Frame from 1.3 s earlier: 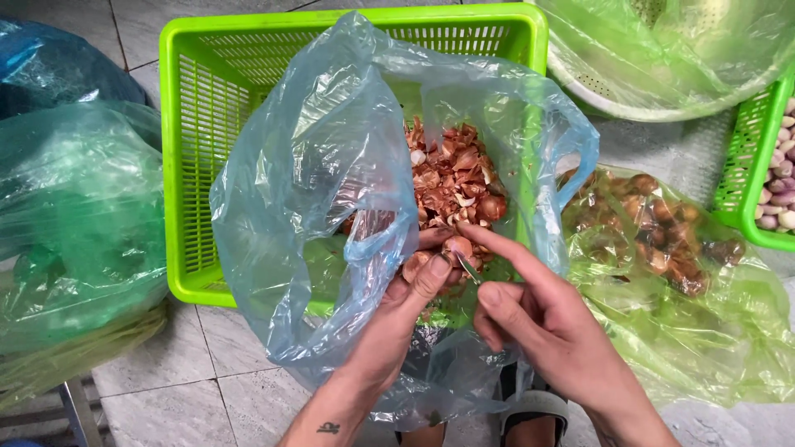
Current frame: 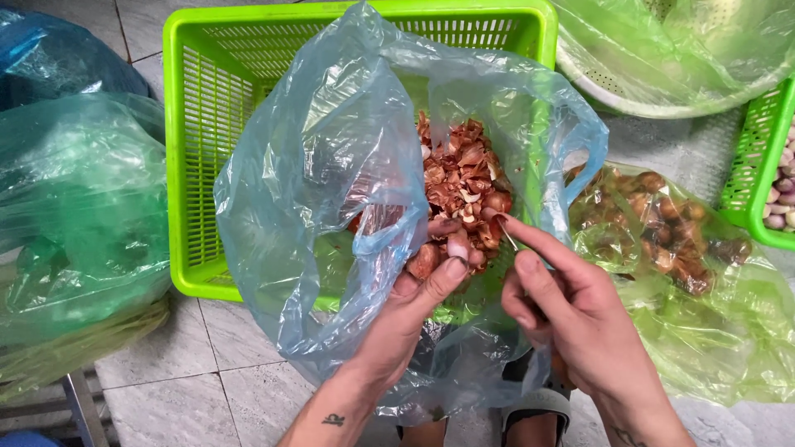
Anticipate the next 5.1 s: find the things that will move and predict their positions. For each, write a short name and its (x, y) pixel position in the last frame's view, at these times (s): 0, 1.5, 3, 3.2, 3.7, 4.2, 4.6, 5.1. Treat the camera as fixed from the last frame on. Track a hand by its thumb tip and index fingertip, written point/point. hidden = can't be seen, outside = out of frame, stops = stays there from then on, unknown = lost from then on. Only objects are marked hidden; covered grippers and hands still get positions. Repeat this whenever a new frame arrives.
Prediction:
small paring knife: (512, 243) (487, 266) (501, 256) (492, 263) (510, 249) (485, 272) (483, 270) (500, 249)
left hand: (461, 265)/(453, 226) (468, 277)/(468, 249) (458, 269)/(464, 225) (462, 271)/(469, 237) (453, 264)/(451, 222) (456, 264)/(454, 227) (458, 271)/(461, 239) (444, 264)/(452, 229)
right hand: (523, 264)/(501, 219) (502, 289)/(474, 234) (512, 276)/(488, 221) (508, 285)/(479, 228) (523, 267)/(509, 197) (499, 296)/(473, 235) (493, 292)/(477, 248) (515, 274)/(496, 241)

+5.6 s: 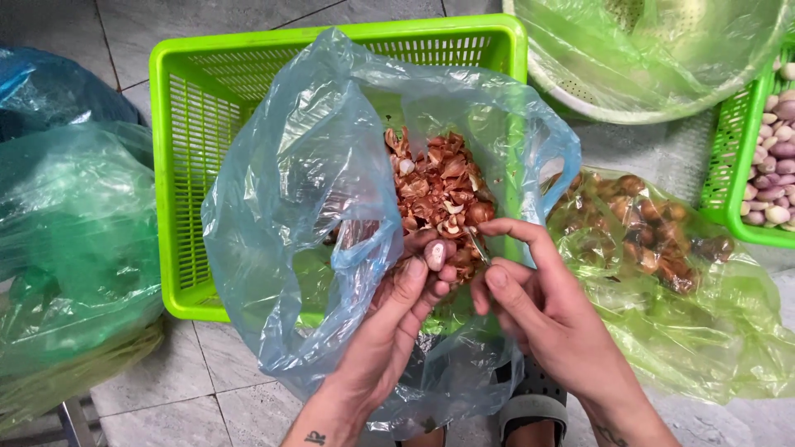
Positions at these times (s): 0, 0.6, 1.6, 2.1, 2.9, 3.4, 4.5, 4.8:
small paring knife: (479, 248) (567, 254) (472, 283) (474, 289) (472, 302) stops
small pale purple shallot: (437, 253) (525, 244) hidden hidden hidden hidden hidden hidden
larger tan and white shallot: (420, 273) (443, 274) (452, 266) (451, 262) (450, 270) (448, 273) stops
left hand: (424, 267)/(436, 240) (450, 281)/(461, 241) (449, 285)/(433, 239) (445, 272)/(449, 235) (439, 272)/(446, 244) (434, 274)/(445, 250) (433, 280)/(443, 250) (427, 284)/(438, 257)
right hand: (492, 272)/(479, 233) (536, 259)/(511, 240) (487, 308)/(466, 238) (487, 313)/(467, 238) (487, 323)/(467, 265) (486, 326)/(463, 272) (472, 316)/(461, 272) (471, 322)/(457, 274)

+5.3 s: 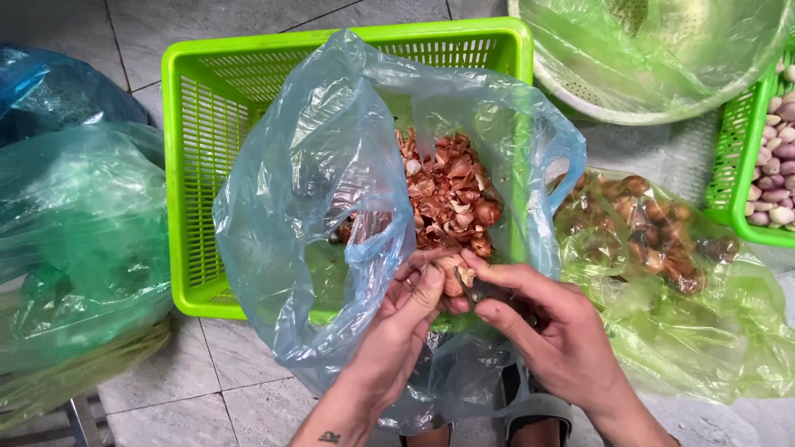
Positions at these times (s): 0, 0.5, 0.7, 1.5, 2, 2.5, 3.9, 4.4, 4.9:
small paring knife: (475, 291) (493, 270) (494, 259) (488, 265) (490, 259) (481, 284) (505, 258) (484, 275) (502, 258)
larger tan and white shallot: (453, 274) (460, 269) (463, 265) (457, 267) (446, 261) (449, 255) (456, 267) (460, 264) (452, 263)
left hand: (439, 277)/(454, 255) (442, 272)/(455, 246) (434, 266)/(443, 244) (453, 274)/(451, 247) (428, 254)/(448, 242) (439, 258)/(456, 233) (442, 264)/(447, 244) (456, 277)/(450, 244) (435, 259)/(451, 241)
right hand: (480, 312)/(470, 269) (512, 284)/(484, 259) (513, 281)/(482, 254) (507, 277)/(480, 256) (502, 277)/(489, 222) (484, 304)/(480, 220) (518, 279)/(494, 227) (497, 295)/(470, 242) (517, 280)/(487, 231)

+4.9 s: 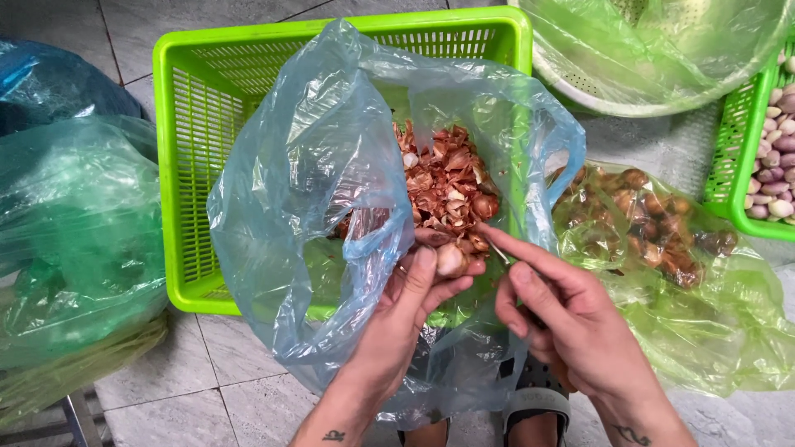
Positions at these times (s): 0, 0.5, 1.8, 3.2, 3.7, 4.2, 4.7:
small paring knife: (501, 255) (474, 284) (484, 288) (513, 250) (492, 262) (485, 276) (504, 254)
left hand: (432, 256)/(449, 237) (449, 265)/(449, 235) (460, 286)/(447, 247) (452, 276)/(447, 244) (465, 283)/(447, 232) (467, 286)/(450, 233) (461, 278)/(449, 228)
right hand: (516, 276)/(485, 227) (487, 307)/(467, 234) (502, 308)/(470, 245) (527, 269)/(510, 211) (500, 284)/(477, 230) (495, 297)/(471, 248) (517, 272)/(493, 224)

